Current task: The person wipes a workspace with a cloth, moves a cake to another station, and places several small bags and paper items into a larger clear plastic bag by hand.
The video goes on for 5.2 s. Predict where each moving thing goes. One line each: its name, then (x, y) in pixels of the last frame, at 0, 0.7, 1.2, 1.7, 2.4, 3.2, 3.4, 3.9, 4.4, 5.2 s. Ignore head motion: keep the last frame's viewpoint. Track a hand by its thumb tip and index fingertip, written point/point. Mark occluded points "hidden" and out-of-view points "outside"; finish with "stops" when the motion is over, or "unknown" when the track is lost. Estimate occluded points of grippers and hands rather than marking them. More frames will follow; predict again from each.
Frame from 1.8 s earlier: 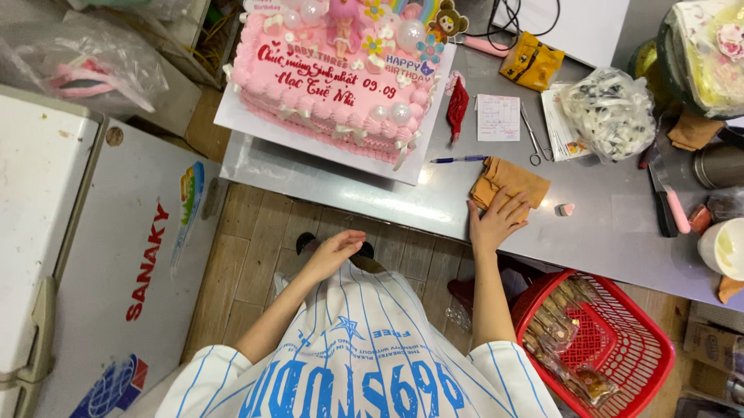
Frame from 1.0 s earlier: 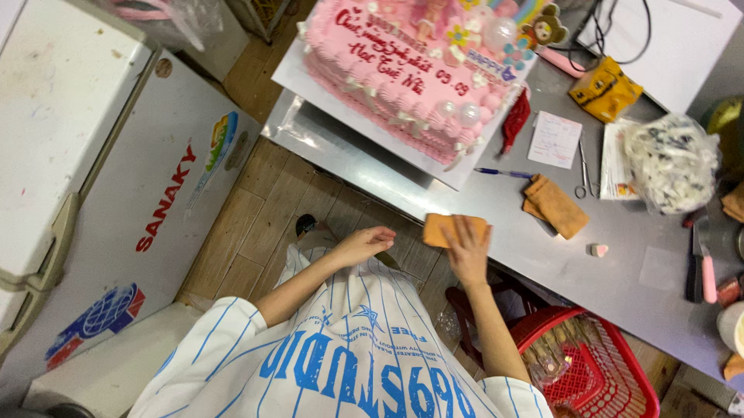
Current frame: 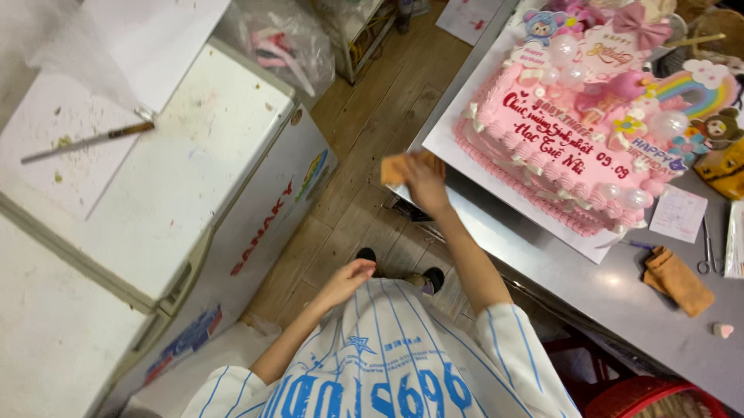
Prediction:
folded orange cloth: (407, 170) (631, 363) (502, 257) (573, 284) (693, 280) (637, 279) (616, 269) (602, 268) (623, 271) (623, 271)
folded orange cloth: (678, 280) (678, 280) (678, 280) (678, 280) (678, 280) (628, 279) (604, 265) (589, 263) (600, 264) (600, 264)
red icing piping bag: (632, 184) (632, 184) (632, 184) (632, 184) (632, 184) (632, 184) (632, 184) (632, 184) (632, 184) (707, 261)
left hand: (370, 274)/(373, 267) (418, 271)/(421, 266) (489, 275)/(486, 260) (521, 269)/(518, 262) (496, 269)/(496, 272) (522, 285)/(518, 283) (563, 296)/(578, 286) (541, 291)/(570, 271) (511, 278)/(513, 263) (527, 283)/(532, 275)
right hand: (410, 183)/(398, 164) (627, 352)/(633, 348) (500, 286)/(492, 270) (568, 290)/(572, 284) (692, 281)/(726, 286) (579, 273)/(618, 256) (585, 272)/(609, 258) (591, 273)/(605, 253) (603, 225)/(632, 210) (680, 283)/(687, 274)

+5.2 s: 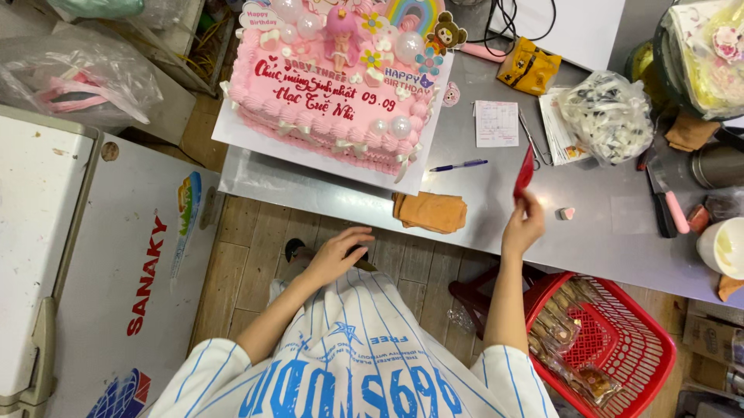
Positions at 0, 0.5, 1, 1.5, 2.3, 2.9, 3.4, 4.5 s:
folded orange cloth: (434, 211) (429, 220) (431, 227) (436, 218) (437, 218) (463, 209) stops
folded orange cloth: (416, 211) (411, 219) (413, 225) (418, 216) (419, 217) (449, 208) (449, 201) (449, 201)
red icing piping bag: (524, 174) (504, 197) stops
left hand: (364, 249)/(371, 238) (374, 251)/(381, 239) (357, 272)/(363, 260) (425, 251)/(442, 237) (376, 257)/(384, 229) (326, 263)/(318, 235) (269, 275)/(250, 250) (60, 365)/(44, 378)
right hand: (517, 201)/(520, 190) (426, 211)/(425, 195) (417, 201)/(430, 179) (412, 258)/(423, 236) (421, 213)/(424, 196) (442, 213)/(451, 185) (365, 251)/(366, 228) (187, 304)/(167, 297)

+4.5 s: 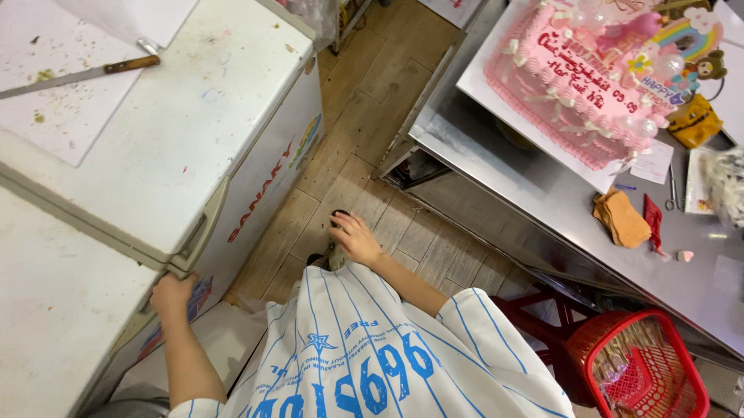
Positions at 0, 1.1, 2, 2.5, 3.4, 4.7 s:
pink birthday cake on white board: (581, 81) (581, 81) (581, 81) (541, 106) (466, 116) (510, 110)
white chest freezer lid: (60, 296) hidden (165, 287) stops
yellow plastic packet of cake toppers: outside outside outside outside outside (654, 202)
left hand: (202, 266)/(177, 276) outside (359, 211)/(341, 190) (437, 99)/(455, 107) (424, 183)/(423, 183) (450, 85)/(463, 102)
right hand: (341, 242)/(330, 230) (356, 233)/(342, 226) (612, 227)/(591, 198) (609, 194)/(587, 171) outside (611, 159)/(587, 158)

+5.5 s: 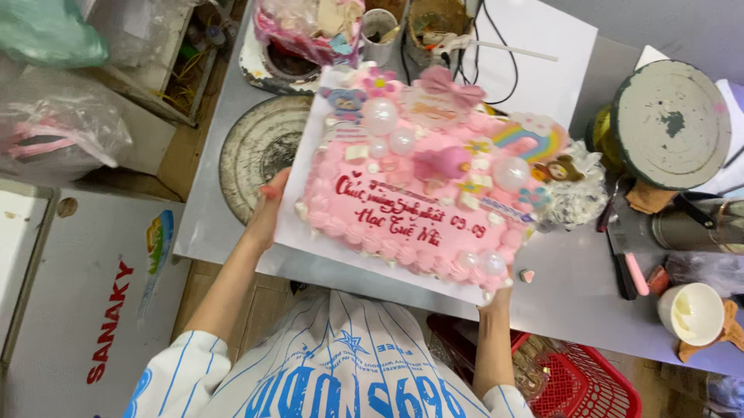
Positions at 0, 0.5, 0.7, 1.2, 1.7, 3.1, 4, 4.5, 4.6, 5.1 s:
pink birthday cake on white board: (413, 197) (632, 232) (646, 224) (694, 177) (732, 135) (675, 136) (661, 130) (661, 130) (661, 130) (687, 117)
left hand: (264, 190)/(303, 171) (567, 118)/(561, 137) (600, 91)/(586, 134) (587, 157)/(597, 181) (614, 135)/(620, 160) (453, 181)/(491, 200) (230, 239)/(297, 240) (264, 248)/(317, 245) (286, 244)/(334, 243) (386, 226)/(419, 228)
right hand: (506, 248)/(487, 232) (624, 328)/(620, 306) (623, 324)/(622, 305) (625, 282)/(625, 253) (652, 228)/(650, 209) (659, 237)/(640, 198) (532, 234)/(533, 224) (575, 223)/(574, 209) (595, 225)/(584, 209) (654, 240)/(644, 224)

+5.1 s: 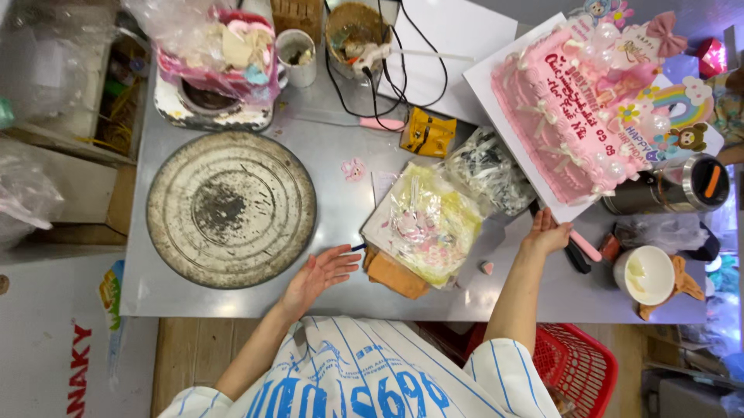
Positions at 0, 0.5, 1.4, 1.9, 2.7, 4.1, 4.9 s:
pink birthday cake on white board: (581, 107) (535, 101) stops
clear plastic piping bag: hidden hidden outside outside outside (349, 174) (343, 158)
left hand: (310, 258)/(349, 251) outside outside outside outside (239, 173)/(240, 167) (257, 131)/(262, 124)
right hand: (578, 222)/(568, 209) (485, 221)/(486, 211) outside outside outside (361, 184)/(360, 188) (350, 172)/(348, 169)

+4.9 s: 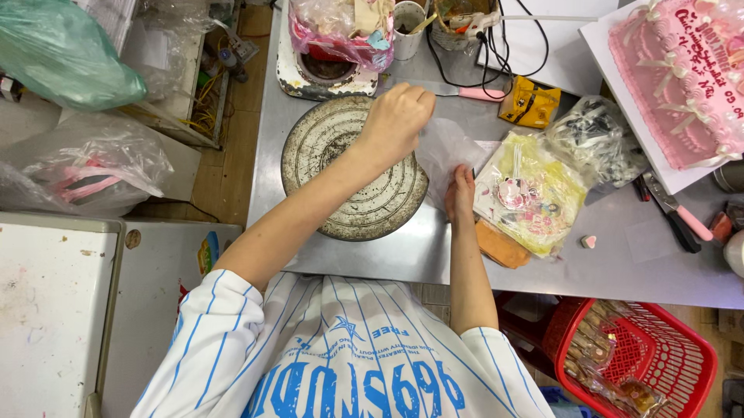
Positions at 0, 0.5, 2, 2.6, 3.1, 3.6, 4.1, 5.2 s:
clear plastic piping bag: (446, 151) (454, 173) (394, 121) (318, 205) (318, 224) (267, 175) (370, 108) (340, 183)
small metal piping nozzle: hidden hidden hidden (461, 181) (422, 186) hidden hidden hidden
left hand: (409, 120)/(420, 111) (476, 116)/(482, 102) (364, 91)/(360, 87) (294, 194)/(247, 176) (301, 223)/(298, 191) (273, 219)/(262, 226) (358, 199)/(348, 185) (323, 154)/(319, 137)
right hand: (461, 166)/(458, 163) (469, 170)/(446, 159) (460, 175)/(447, 160) (454, 194)/(473, 147) (421, 196)/(425, 177) (431, 190)/(430, 184) (387, 202)/(392, 190) (394, 236)/(390, 243)

